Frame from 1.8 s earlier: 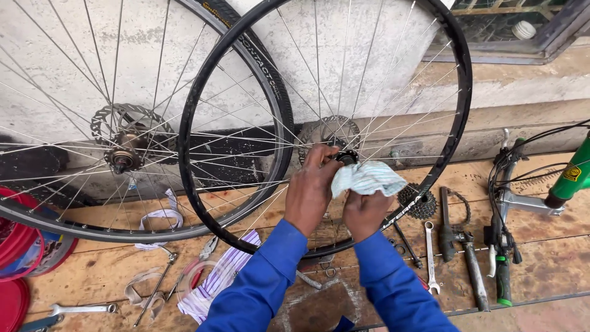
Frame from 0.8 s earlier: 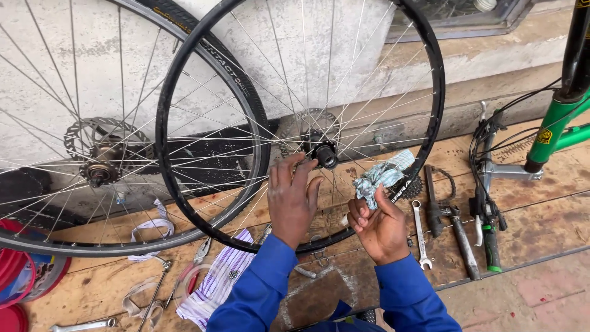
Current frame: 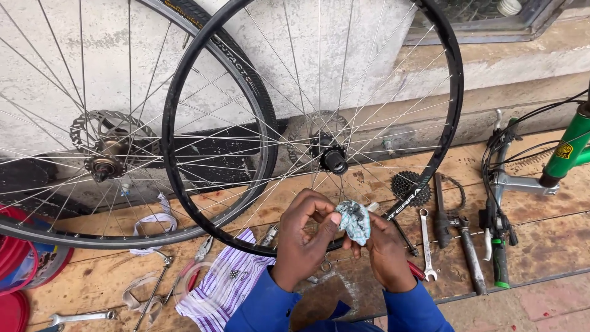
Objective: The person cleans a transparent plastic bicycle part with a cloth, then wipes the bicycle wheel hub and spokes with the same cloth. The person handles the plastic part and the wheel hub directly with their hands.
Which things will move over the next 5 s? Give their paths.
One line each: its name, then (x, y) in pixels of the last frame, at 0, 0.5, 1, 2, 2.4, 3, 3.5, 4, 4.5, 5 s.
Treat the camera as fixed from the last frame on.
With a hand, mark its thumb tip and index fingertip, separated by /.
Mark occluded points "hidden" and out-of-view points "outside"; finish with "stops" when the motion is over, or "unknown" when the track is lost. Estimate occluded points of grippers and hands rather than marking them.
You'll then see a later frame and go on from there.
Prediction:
light blue checked cloth: (354, 221) (354, 220) (357, 232) (344, 239) (339, 248) (344, 245) (340, 244) (346, 260) (364, 193) (333, 198)
left hand: (339, 214)/(334, 220) (332, 220)/(330, 228) (316, 217)/(320, 221) (321, 226)/(323, 221) (311, 219)/(318, 225) (330, 230)/(334, 227) (330, 221)/(336, 221) (337, 225)/(349, 221) (334, 187)/(334, 160) (331, 170)/(336, 154)
right hand: (362, 216)/(341, 221) (388, 212)/(381, 206) (384, 216)/(385, 211) (352, 244)/(343, 231) (350, 248)/(365, 256) (351, 235)/(350, 236) (342, 241)/(346, 223) (348, 238)/(348, 247) (371, 178)/(368, 175) (336, 181)/(337, 168)

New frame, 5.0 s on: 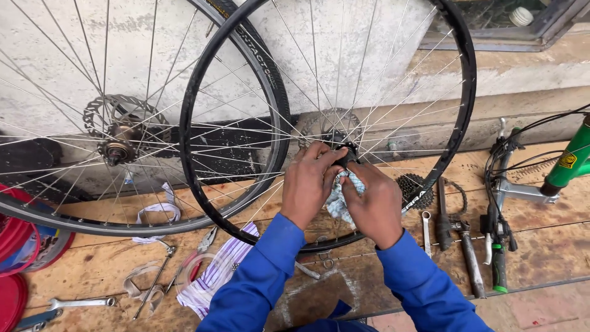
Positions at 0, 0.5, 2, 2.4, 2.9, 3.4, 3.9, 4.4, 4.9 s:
light blue checked cloth: (342, 196) (358, 198) (340, 214) (347, 198) (353, 195) (388, 190) (364, 187) (352, 189) (364, 173)
left hand: (340, 168)/(346, 153) (343, 166)/(345, 150) (346, 171)/(347, 156) (344, 172)/(353, 153) (344, 173)/(340, 167) (348, 172)/(346, 160) (345, 171)/(346, 162) (340, 168)/(336, 157) (342, 171)/(334, 148)
right hand: (346, 179)/(347, 166) (356, 173)/(356, 165) (356, 178)/(351, 170) (356, 177)/(349, 172) (355, 177)/(350, 174) (411, 162)/(407, 155) (372, 158)/(350, 145) (364, 169)/(359, 156) (372, 150)/(353, 148)

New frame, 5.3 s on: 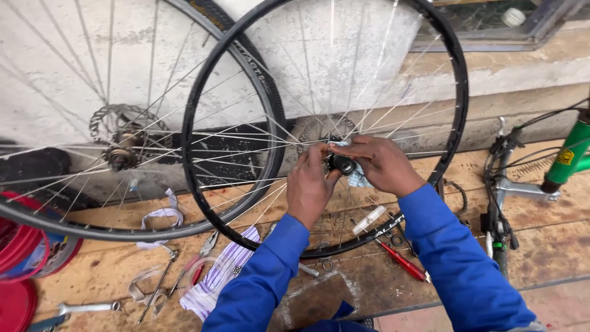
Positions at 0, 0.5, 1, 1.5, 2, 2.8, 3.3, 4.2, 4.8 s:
light blue checked cloth: (358, 172) (364, 167) (362, 159) (365, 146) (330, 171) (328, 184) (333, 188) (345, 191) (354, 202)
left hand: (338, 173)/(326, 149) (335, 179)/(328, 155) (337, 181)/(314, 164) (335, 180)/(317, 169) (313, 181)/(317, 162) (314, 181)/(321, 162) (322, 182)/(322, 173) (332, 175)/(324, 175) (333, 175)/(325, 174)
right hand: (360, 151)/(336, 146) (363, 163)/(345, 154) (367, 150)/(341, 156) (350, 149)/(327, 156) (320, 196)/(324, 160) (334, 192)/(326, 168) (335, 199)/(324, 177) (355, 181)/(348, 174) (364, 185)/(355, 183)

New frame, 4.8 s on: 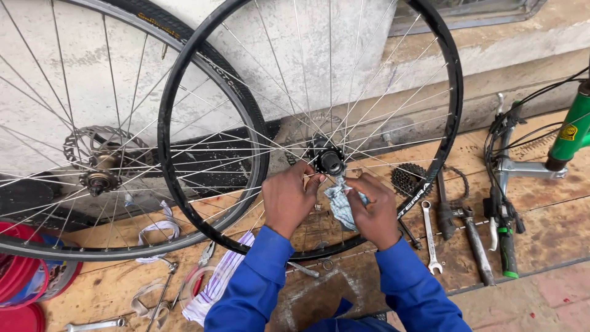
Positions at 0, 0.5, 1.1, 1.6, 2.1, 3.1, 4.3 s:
light blue checked cloth: (343, 204) (335, 183) (339, 196) (328, 199) (329, 215) (362, 208) (417, 259)
right hand: (352, 185)/(343, 184) (337, 188)/(338, 173) (339, 182)/(338, 173) (334, 182)/(339, 173) (338, 169)/(332, 177) (370, 184)/(364, 183) (443, 230)/(428, 213)

